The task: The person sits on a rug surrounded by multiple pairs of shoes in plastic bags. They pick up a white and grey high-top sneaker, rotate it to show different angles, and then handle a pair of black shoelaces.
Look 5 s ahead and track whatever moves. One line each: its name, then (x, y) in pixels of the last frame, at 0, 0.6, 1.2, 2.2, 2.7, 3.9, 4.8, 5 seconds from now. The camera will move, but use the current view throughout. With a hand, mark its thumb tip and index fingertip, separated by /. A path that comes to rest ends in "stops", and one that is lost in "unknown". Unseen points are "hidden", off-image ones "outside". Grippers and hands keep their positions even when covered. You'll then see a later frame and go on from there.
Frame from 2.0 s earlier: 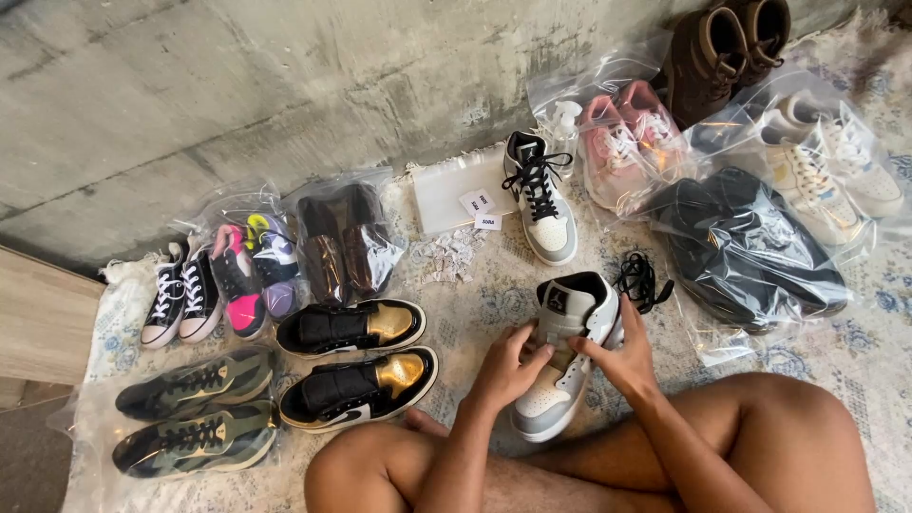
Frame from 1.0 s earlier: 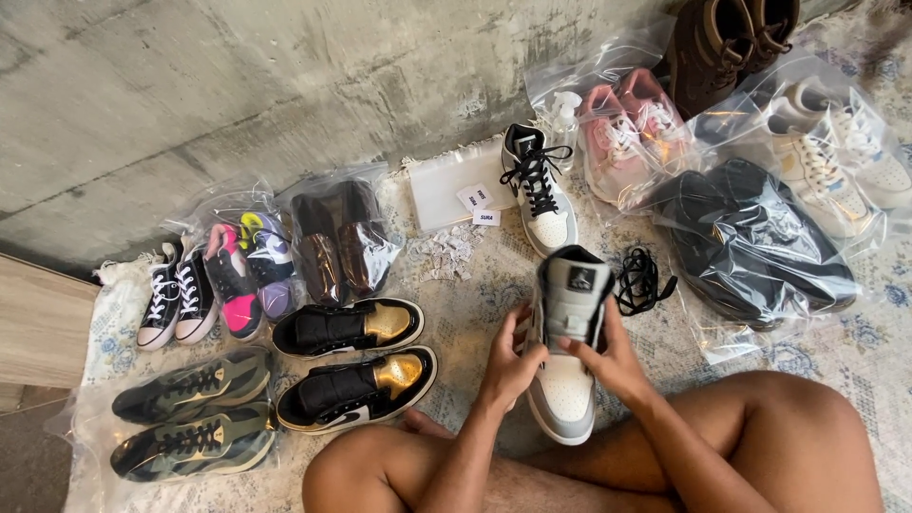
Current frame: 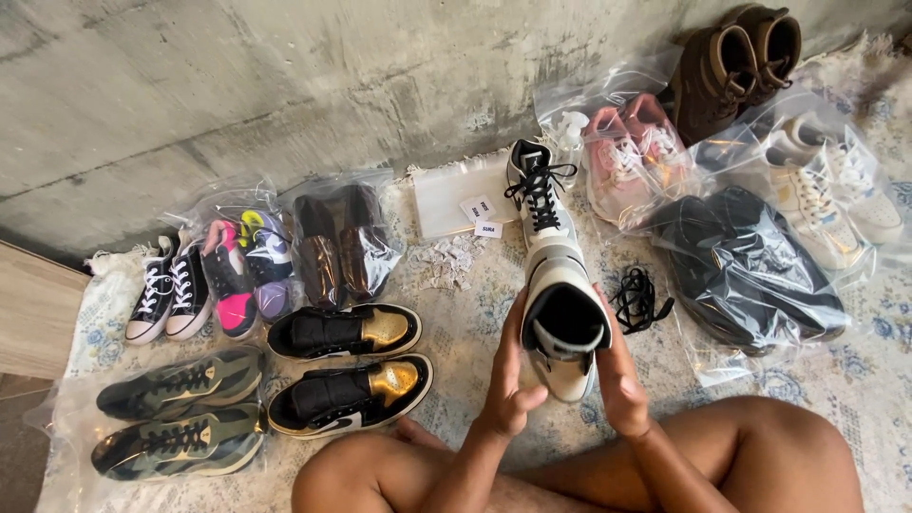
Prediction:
unlaced white and grey high-top sneaker: (561, 321) (550, 327) (568, 339) (582, 351) (577, 352) (576, 343) (602, 337) (582, 375)
left hand: (545, 386)/(529, 293) (549, 375)/(560, 317) (554, 351)/(576, 311) (556, 349)/(557, 301) (537, 366)/(552, 300) (532, 350)/(542, 290) (574, 370)/(570, 306) (548, 349)/(549, 292)
right hand: (623, 380)/(597, 293) (587, 394)/(560, 326) (610, 366)/(587, 315) (604, 352)/(601, 309) (617, 366)/(598, 306) (619, 349)/(607, 300) (623, 329)/(620, 331) (607, 349)/(595, 340)

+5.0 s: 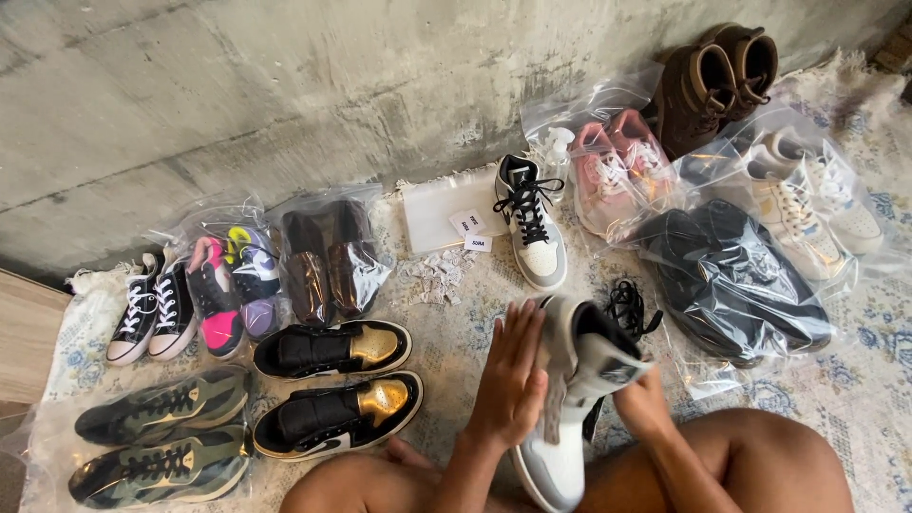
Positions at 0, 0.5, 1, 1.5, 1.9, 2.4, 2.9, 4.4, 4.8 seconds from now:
unlaced white and grey high-top sneaker: (573, 392) (549, 412) (551, 422) (555, 421) (559, 419) (552, 414) (551, 417) (552, 439) (551, 440)
left hand: (537, 368)/(538, 309) (494, 343)/(541, 317) (492, 342)/(540, 334) (511, 345)/(536, 331) (540, 344)/(540, 327) (548, 358)/(521, 354) (533, 338)/(525, 356) (557, 414)/(540, 372) (547, 413)/(531, 350)
right hand: (598, 364)/(585, 355) (577, 375)/(560, 326) (575, 369)/(550, 334) (582, 341)/(555, 327) (555, 360)/(549, 335) (561, 357)/(557, 350) (565, 349)/(562, 345) (563, 353)/(568, 362) (557, 403)/(554, 369)

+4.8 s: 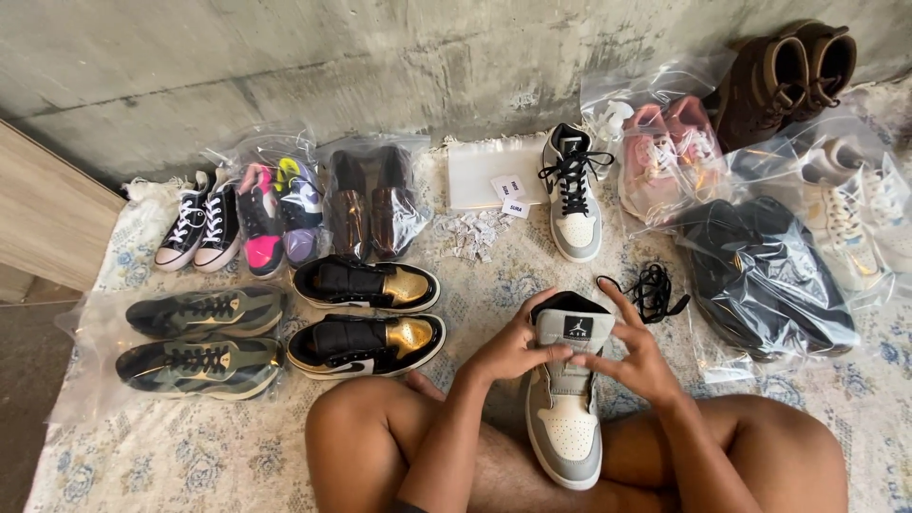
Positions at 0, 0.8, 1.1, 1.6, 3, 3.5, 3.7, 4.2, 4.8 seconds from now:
left hand: (568, 361)/(560, 305) (570, 383)/(571, 356) (571, 405)/(574, 366) (568, 398)/(572, 367) (564, 341)/(561, 350) (570, 339)/(559, 326) (571, 336)/(560, 334) (564, 321)/(551, 331) (554, 308)/(547, 333)
right hand: (577, 356)/(580, 325) (582, 378)/(573, 353) (574, 397)/(569, 356) (579, 390)/(572, 369) (579, 355)/(575, 352) (577, 349)/(587, 330) (583, 340)/(592, 346) (592, 327)/(600, 319) (582, 321)/(587, 317)

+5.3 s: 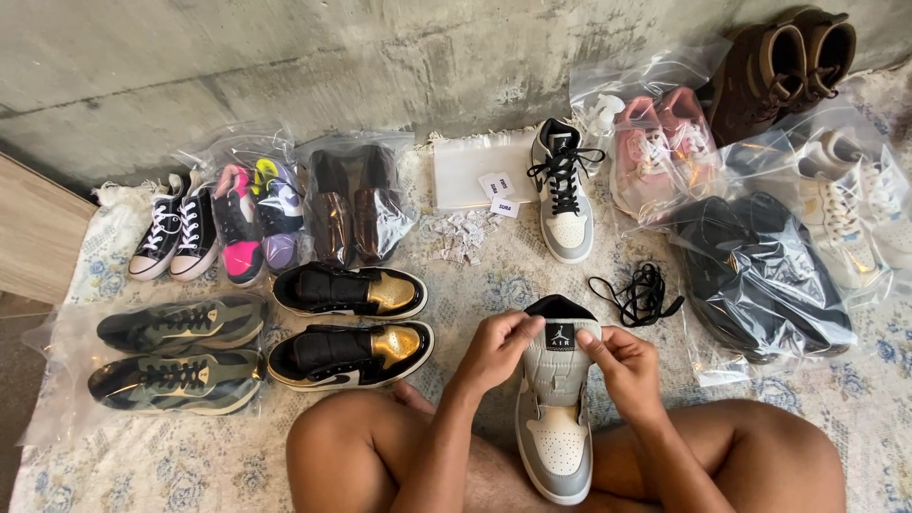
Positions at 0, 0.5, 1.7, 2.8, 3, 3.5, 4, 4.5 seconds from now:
left hand: (539, 321)/(526, 349) (523, 318)/(513, 350) (561, 344)/(550, 347) (549, 352)/(547, 347) (550, 339)/(553, 340) (543, 315)/(545, 323) (537, 328)/(541, 329) (532, 350)/(549, 304)
right hand: (578, 330)/(577, 338) (584, 344)/(584, 352) (577, 341)/(580, 344) (577, 350)/(574, 351) (581, 341)/(579, 349) (591, 347)/(588, 339) (583, 354)/(592, 341) (567, 362)/(579, 322)

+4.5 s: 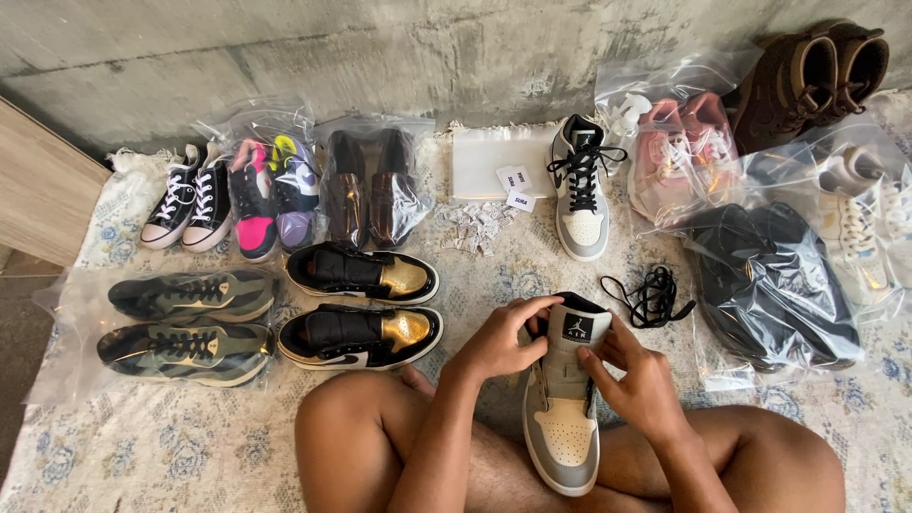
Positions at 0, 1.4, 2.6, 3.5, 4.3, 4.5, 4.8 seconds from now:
left hand: (544, 341)/(564, 297) (566, 379)/(570, 328) (562, 334)/(555, 328) (564, 320)/(536, 338) (539, 318)/(551, 295) (540, 359)/(556, 303) (555, 362)/(534, 336)
right hand: (579, 355)/(592, 317) (569, 359)/(580, 368) (594, 344)/(599, 328) (596, 333)/(598, 330) (575, 340)/(586, 292) (581, 333)/(584, 301) (604, 331)/(605, 328)

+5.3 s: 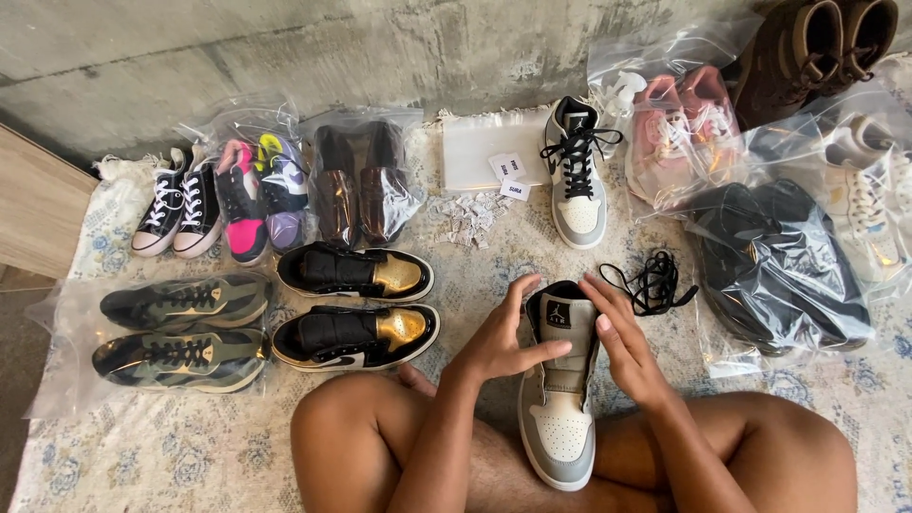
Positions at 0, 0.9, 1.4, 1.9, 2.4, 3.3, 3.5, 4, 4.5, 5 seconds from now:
unlaced white and grey high-top sneaker: (559, 385) (586, 369) (594, 369) (572, 337) (546, 288) (621, 302) (638, 318) (631, 316) (586, 313) (598, 315)
left hand: (570, 357)/(542, 286) (564, 321)/(584, 289) (547, 305)/(548, 295) (538, 296)/(539, 282) (552, 307)/(490, 263) (598, 347)/(584, 273) (597, 361)/(578, 284) (507, 287)/(523, 282) (489, 274)/(494, 268) (537, 311)/(500, 270)
right hand: (602, 318)/(581, 284) (590, 341)/(616, 314) (603, 349)/(586, 314) (589, 341)/(597, 302) (554, 371)/(587, 300) (672, 309)/(635, 300) (653, 335)/(648, 313) (704, 345)/(687, 322) (611, 366)/(653, 293) (617, 362)/(654, 290)

